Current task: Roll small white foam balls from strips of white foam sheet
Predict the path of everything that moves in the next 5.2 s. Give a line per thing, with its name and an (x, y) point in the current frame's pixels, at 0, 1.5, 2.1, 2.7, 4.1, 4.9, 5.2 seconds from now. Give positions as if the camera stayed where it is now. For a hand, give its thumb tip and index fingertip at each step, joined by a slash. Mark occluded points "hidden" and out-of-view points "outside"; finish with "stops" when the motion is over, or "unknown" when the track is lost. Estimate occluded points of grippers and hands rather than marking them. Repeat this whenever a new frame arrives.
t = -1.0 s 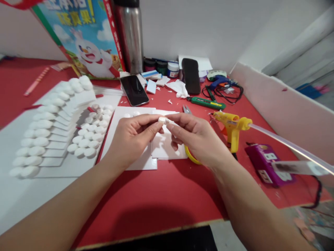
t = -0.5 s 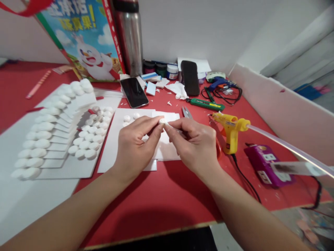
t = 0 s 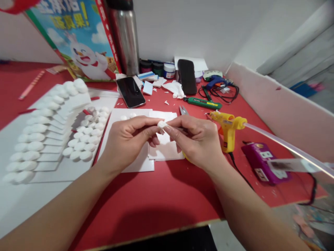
left hand: (162, 127)/(168, 124) (163, 127)/(166, 123) (161, 124)/(163, 118) (163, 126)/(165, 121) (162, 130)/(168, 125) (162, 125)/(164, 121) (164, 129)/(167, 125)
right hand: (164, 128)/(166, 133) (164, 128)/(162, 131) (172, 113)/(161, 120) (167, 121)/(167, 132) (167, 129)/(165, 136) (175, 107)/(165, 121) (169, 119)/(167, 122)

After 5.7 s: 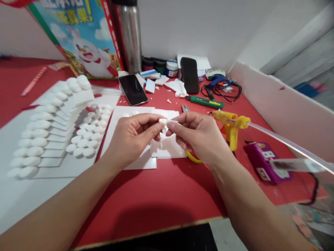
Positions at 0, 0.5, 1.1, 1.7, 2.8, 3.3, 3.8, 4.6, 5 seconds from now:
white foam ball with paper-like wrap: (163, 123) (163, 122) (162, 123) (162, 128) (154, 126) (160, 127) stops
left hand: (168, 125)/(168, 122) (166, 126)/(168, 119) (163, 127)/(167, 118) (166, 129)/(170, 123) (155, 132)/(159, 128) (163, 129)/(165, 128) (167, 127)/(167, 127) (167, 131)/(166, 129) (161, 129)/(163, 129)
right hand: (166, 122)/(173, 129) (169, 127)/(167, 132) (169, 129)/(166, 131) (168, 131)/(166, 134) (170, 125)/(171, 124) (165, 134)/(167, 125) (169, 132)/(165, 124) (167, 130)/(171, 131) (169, 126)/(172, 127)

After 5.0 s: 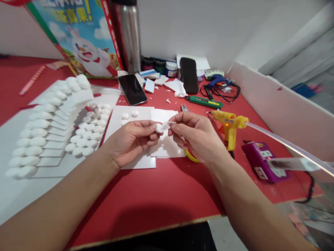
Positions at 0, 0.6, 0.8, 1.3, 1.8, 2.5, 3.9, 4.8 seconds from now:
white foam ball with paper-like wrap: (161, 128) (162, 127) (163, 129) (161, 128) (161, 130) (161, 128) (158, 123) (167, 125)
left hand: (160, 129)/(162, 129) (159, 129)/(160, 128) (162, 131)/(162, 131) (164, 128)/(164, 128) (165, 130)/(165, 131) (166, 130)/(165, 129) (162, 125)/(165, 127) (169, 129)/(165, 131)
right hand: (169, 126)/(172, 126) (169, 132)/(169, 121) (166, 132)/(169, 127) (165, 127)/(171, 128) (164, 131)/(169, 142) (167, 132)/(166, 137) (178, 117)/(174, 122) (231, 142)/(237, 147)

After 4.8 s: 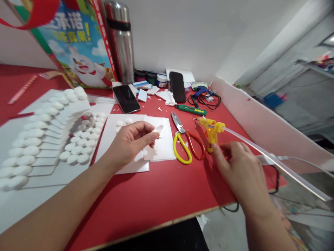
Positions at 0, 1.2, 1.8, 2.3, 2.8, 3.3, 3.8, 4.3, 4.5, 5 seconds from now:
white foam ball with paper-like wrap: (158, 131) (139, 116) (142, 119) stops
yellow hot glue gun: (210, 128) (185, 124) (183, 128) (182, 128) (184, 126) (182, 128) (184, 126) stops
left hand: (159, 135)/(156, 136) (143, 118)/(139, 117) (145, 122)/(142, 119) (143, 115)/(141, 119) (147, 118)/(145, 123) (143, 117)/(145, 122) stops
right hand: (211, 144)/(217, 148) (175, 132)/(174, 143) (171, 136)/(174, 153) (171, 135)/(175, 152) (172, 133)/(174, 147) (171, 135)/(175, 150) (173, 134)/(178, 150) stops

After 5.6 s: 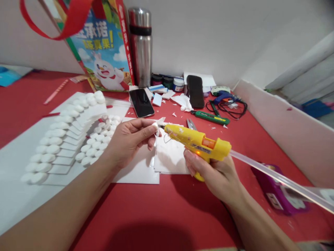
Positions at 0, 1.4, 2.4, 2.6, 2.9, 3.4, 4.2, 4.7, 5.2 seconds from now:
white foam ball with paper-like wrap: (157, 126) (157, 126) (163, 134) (161, 132) (164, 135) (163, 135) (166, 137) stops
yellow hot glue gun: (199, 143) (200, 142) (238, 141) stops
left hand: (160, 127)/(158, 128) (160, 127)/(158, 128) (166, 134)/(164, 138) (163, 133)/(161, 139) (165, 136)/(163, 140) (166, 136)/(163, 136) (168, 140)/(165, 139) stops
right hand: (186, 150)/(194, 168) (189, 151)/(196, 167) (224, 144)/(235, 157) (229, 157)/(237, 159) (214, 166)/(203, 156) (177, 134)/(169, 131) (173, 134)/(169, 135) (173, 136)/(167, 139) (173, 138)/(165, 140)

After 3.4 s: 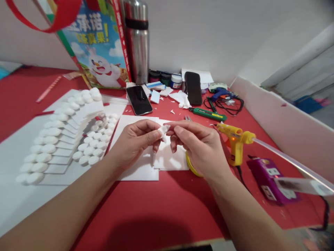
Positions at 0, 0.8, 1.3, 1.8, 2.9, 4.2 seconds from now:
white foam ball with paper-like wrap: (163, 131) (166, 133) (165, 134) (164, 133) (162, 135) (166, 138)
right hand: (176, 130)/(169, 127) (173, 130)/(168, 132) (173, 133)/(167, 135) (173, 135)/(164, 137) (170, 143)/(162, 137) (167, 132)/(157, 123)

